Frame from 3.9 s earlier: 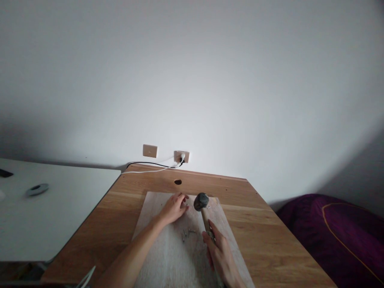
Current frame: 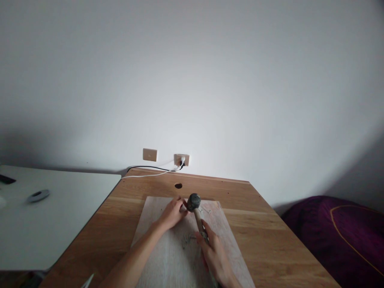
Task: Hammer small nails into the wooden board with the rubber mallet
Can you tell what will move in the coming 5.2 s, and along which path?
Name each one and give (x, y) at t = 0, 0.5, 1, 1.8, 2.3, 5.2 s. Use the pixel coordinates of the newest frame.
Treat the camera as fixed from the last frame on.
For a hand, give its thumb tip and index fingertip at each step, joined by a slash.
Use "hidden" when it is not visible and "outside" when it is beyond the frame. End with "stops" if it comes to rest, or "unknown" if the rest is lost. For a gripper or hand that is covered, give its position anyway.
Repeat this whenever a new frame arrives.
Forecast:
rubber mallet with wooden handle: hidden (197, 216) (201, 220) (208, 226) (212, 230) (214, 230)
left hand: (187, 212)/(188, 209) (188, 215)/(189, 203) (186, 210)/(187, 211) (191, 212)/(190, 201) (194, 238)/(199, 235) (181, 209)/(182, 210)

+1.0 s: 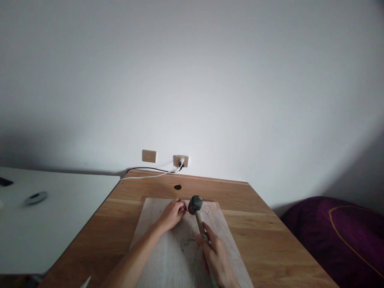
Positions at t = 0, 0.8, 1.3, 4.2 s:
rubber mallet with wooden handle: (200, 221) (207, 228) (212, 232) (214, 231)
left hand: (185, 211)/(186, 212) (190, 213)/(189, 203) (193, 239)/(198, 236) (180, 210)/(181, 211)

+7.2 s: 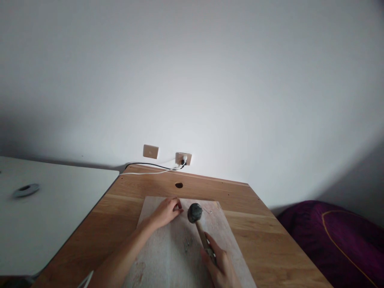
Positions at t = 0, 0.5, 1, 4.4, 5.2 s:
rubber mallet with wooden handle: (200, 228) (198, 217) (197, 222) (204, 231) (205, 230)
left hand: (180, 210)/(180, 211) (181, 213)/(185, 203) (181, 211)/(182, 208) (183, 213)/(183, 203) (190, 249)/(194, 241)
right hand: (204, 248)/(201, 235) (197, 234)/(198, 224) (198, 238)/(198, 228) (207, 247)/(207, 238) (206, 246)/(208, 238)

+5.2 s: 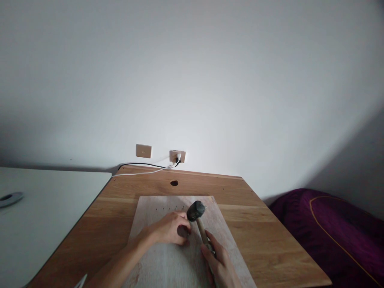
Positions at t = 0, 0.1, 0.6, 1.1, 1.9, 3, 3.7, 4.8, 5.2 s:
left hand: (186, 246)/(191, 237) (185, 244)/(190, 237) (183, 242)/(189, 236) (185, 239)/(190, 236) (169, 204)/(168, 204) (168, 209)/(169, 209) (171, 209)/(171, 208) stops

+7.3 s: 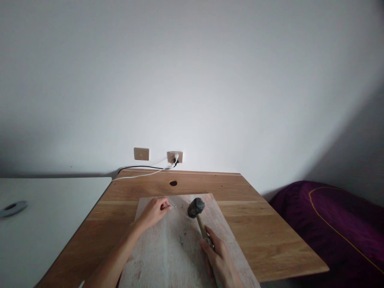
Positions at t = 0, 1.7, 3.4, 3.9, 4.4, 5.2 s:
rubber mallet with wooden handle: (200, 222) hidden hidden (184, 210) (181, 212) hidden
left hand: (171, 207)/(168, 210) (170, 208)/(169, 209) (170, 208)/(170, 205) (168, 207)/(169, 208) (169, 207)/(169, 207) (171, 211)/(171, 199)

